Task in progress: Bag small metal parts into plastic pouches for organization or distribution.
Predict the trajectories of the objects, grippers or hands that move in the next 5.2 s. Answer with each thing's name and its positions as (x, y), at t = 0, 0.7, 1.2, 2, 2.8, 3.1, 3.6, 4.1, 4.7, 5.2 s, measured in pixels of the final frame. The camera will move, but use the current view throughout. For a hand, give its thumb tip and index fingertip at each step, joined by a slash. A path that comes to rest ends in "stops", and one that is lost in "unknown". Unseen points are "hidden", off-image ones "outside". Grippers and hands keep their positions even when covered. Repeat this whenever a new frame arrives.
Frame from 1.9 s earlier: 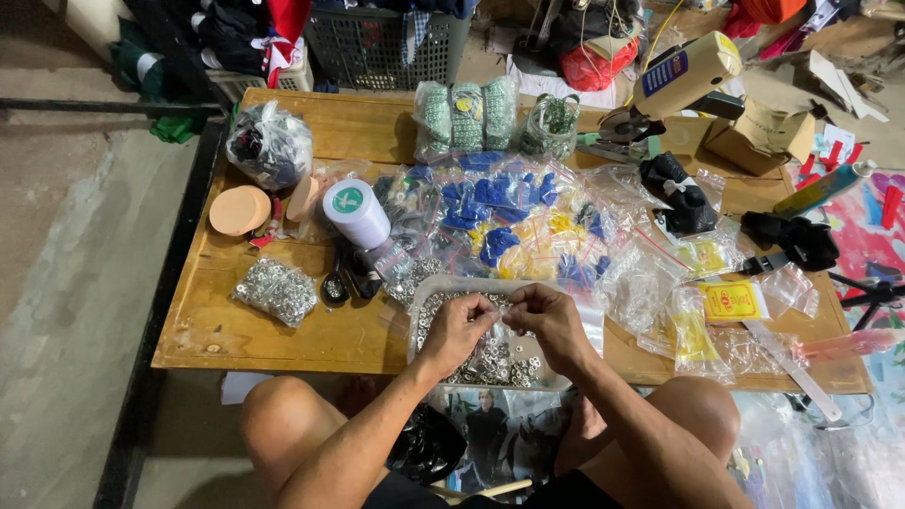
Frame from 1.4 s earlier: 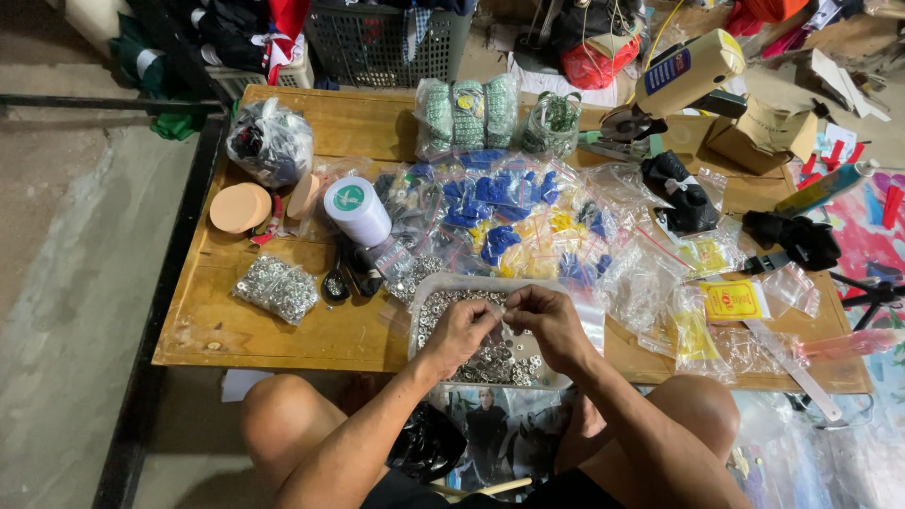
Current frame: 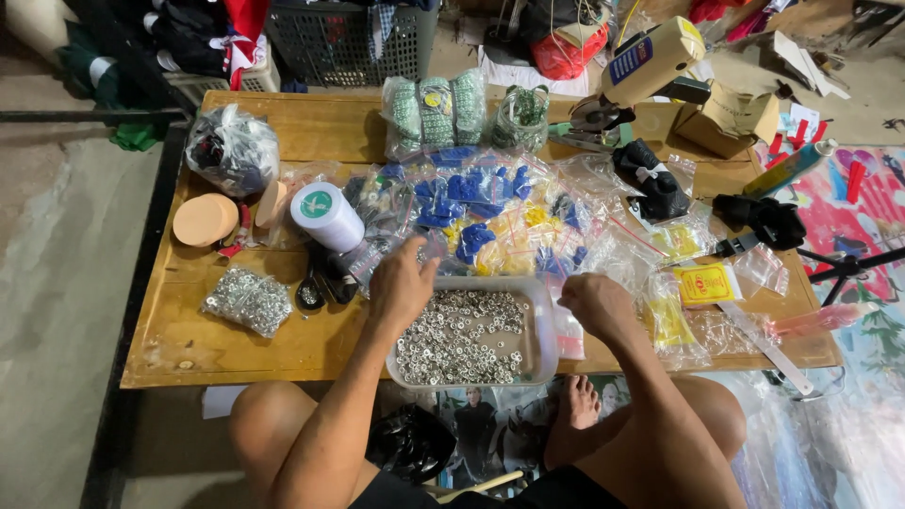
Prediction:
small clear zip pouch: (428, 252) (394, 267) stops
small clear zip pouch: hidden (569, 295) (495, 306) (469, 320) (467, 324) (469, 320) (471, 328) (467, 327) (465, 330) (450, 332)
left hand: (439, 263)/(427, 246) (457, 307)/(455, 294) (493, 324)/(495, 326) (480, 309)/(463, 314) (482, 321)/(466, 317) (491, 335)/(477, 305) (495, 350)/(468, 321) (494, 339)/(477, 312) (477, 347)/(472, 329) (472, 360)/(467, 339)
right hand: (563, 301)/(563, 297) (575, 286)/(578, 286) (504, 296)/(511, 294) (468, 324)/(472, 329) (473, 326)/(476, 318) (483, 315)/(479, 317) (480, 335)/(460, 321) (482, 322)/(466, 313) (466, 345)/(465, 347) (464, 355)/(451, 351)

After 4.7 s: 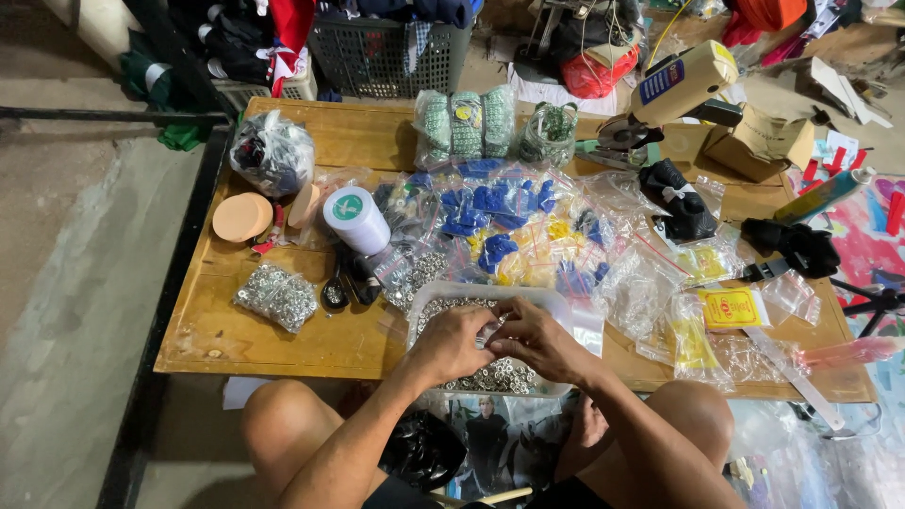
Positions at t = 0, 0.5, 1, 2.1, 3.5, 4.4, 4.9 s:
small clear zip pouch: (488, 332) (473, 333) (450, 316) (491, 329) (493, 326) (467, 309) (487, 326)
left hand: (498, 351)/(494, 332) (493, 361)/(489, 341) (472, 334)/(463, 310) (516, 356)/(509, 328) (516, 349)/(511, 317) (484, 326)/(480, 299) (511, 350)/(507, 316)
right hand: (489, 346)/(486, 349) (486, 356)/(473, 351) (492, 377)/(473, 332) (493, 328)/(488, 321) (507, 319)/(504, 313) (496, 345)/(491, 351) (497, 322)/(489, 313)

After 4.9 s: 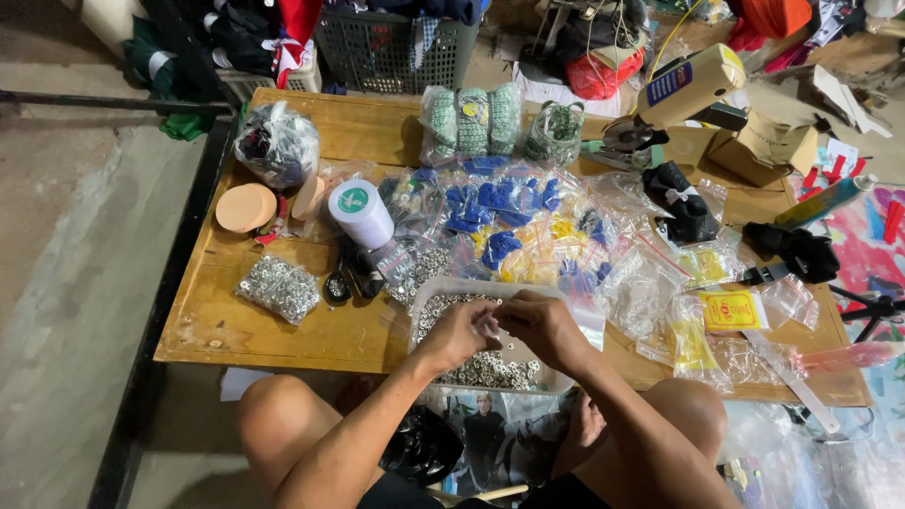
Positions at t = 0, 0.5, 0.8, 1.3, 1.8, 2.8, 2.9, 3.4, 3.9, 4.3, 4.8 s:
small clear zip pouch: (486, 325) (464, 304) (462, 305) (491, 325) (491, 319) (496, 322) (496, 322) (488, 332) (490, 326) (442, 268) (442, 252)
left hand: (509, 350)/(507, 316) (479, 323)/(478, 292) (480, 325)/(476, 294) (512, 346)/(509, 317) (504, 339)/(497, 308) (498, 315)/(502, 319) (496, 317)/(499, 319) (492, 316)/(490, 323) (489, 319)/(487, 318) (453, 259)/(452, 253) (448, 255)/(441, 247)
right hand: (497, 322)/(488, 313) (492, 344)/(489, 334) (483, 354)/(481, 358) (505, 317)/(498, 309) (484, 331)/(489, 324) (496, 324)/(500, 300) (497, 324)/(501, 301) (495, 321)/(501, 325) (502, 309)/(509, 323) (509, 304)/(505, 303) (549, 290)/(543, 290)

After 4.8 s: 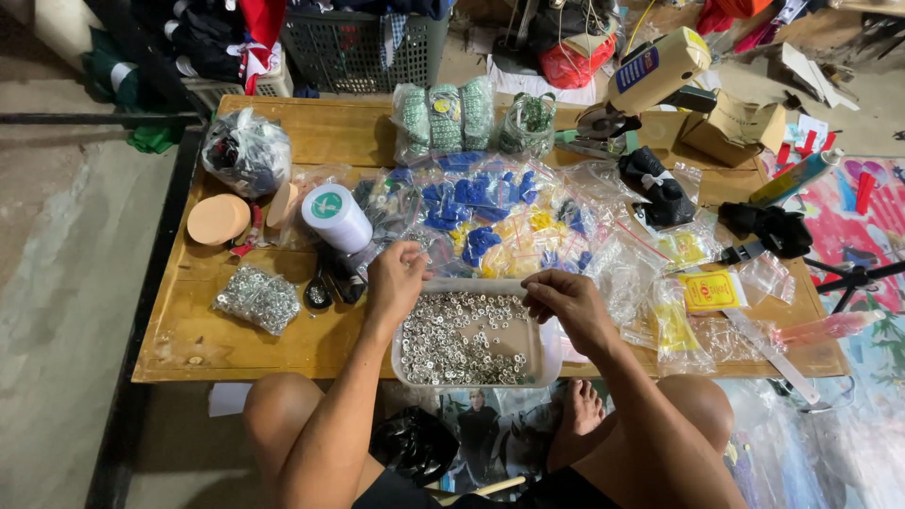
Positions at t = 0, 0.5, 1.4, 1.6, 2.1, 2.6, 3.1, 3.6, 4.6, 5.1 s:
small clear zip pouch: hidden (570, 322) (502, 305) (489, 315) (474, 326) (478, 322) (480, 325) (474, 339) (482, 327) (480, 323)
left hand: (426, 257)/(419, 249) (449, 280)/(446, 271) (488, 308)/(493, 319) (485, 309)/(489, 321) (485, 307)/(471, 315) (490, 313)/(475, 313) (497, 329)/(474, 323) (491, 330)/(477, 324) (500, 336)/(469, 325) (489, 340)/(473, 314)
right hand: (528, 286)/(523, 287) (561, 329)/(563, 315) (510, 301)/(525, 285) (497, 312)/(499, 307) (481, 322)/(483, 331) (489, 313)/(497, 281) (492, 317)/(487, 321) (487, 315)/(488, 307) (492, 318)/(491, 322) (485, 325)/(481, 327)

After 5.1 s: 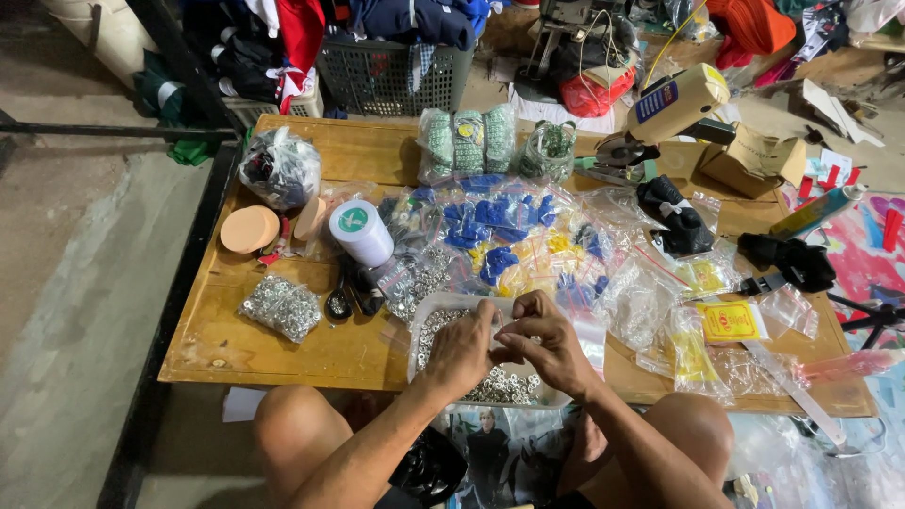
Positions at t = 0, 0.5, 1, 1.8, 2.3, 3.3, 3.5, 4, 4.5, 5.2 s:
small clear zip pouch: (498, 335) (491, 334) (481, 336) (474, 334) (451, 320) (487, 343) (491, 346) (487, 339) (459, 320) (493, 341)
left hand: (506, 353)/(491, 326) (516, 343)/(504, 324) (505, 354)/(493, 332) (503, 344)/(490, 335) (467, 331)/(458, 314) (506, 356)/(504, 338) (512, 363)/(508, 341) (503, 351)/(500, 334) (476, 324)/(472, 309) (507, 356)/(505, 334)
right hand: (503, 336)/(499, 339) (501, 327)/(493, 333) (495, 332)/(488, 341) (485, 327)/(471, 318) (498, 372)/(490, 350) (505, 334)/(498, 329) (497, 340)/(486, 335) (506, 326)/(501, 319) (484, 388)/(461, 375) (509, 333)/(499, 326)

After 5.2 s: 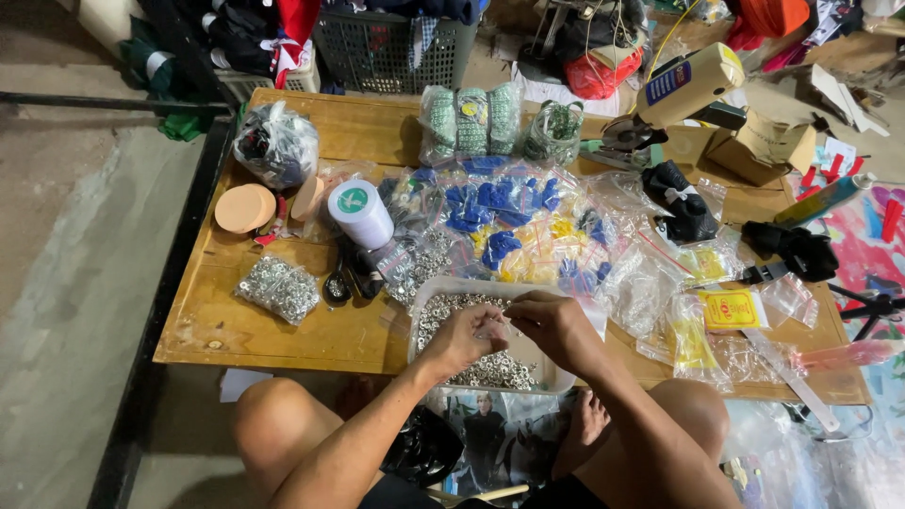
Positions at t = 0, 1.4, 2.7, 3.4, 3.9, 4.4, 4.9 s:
small clear zip pouch: (493, 329) (468, 308) (469, 309) (488, 321) (495, 321) stops
left hand: (507, 345)/(506, 322) (486, 320)/(483, 302) (486, 319)/(480, 305) (505, 337)/(499, 318) (511, 335)/(504, 314) (503, 312)/(501, 307) (498, 310)/(500, 313)
right hand: (511, 322)/(501, 315) (503, 340)/(498, 339) (498, 374)/(480, 349) (525, 321)/(522, 313) (513, 314)/(510, 310) (511, 314)/(512, 320) (507, 323)/(509, 301)

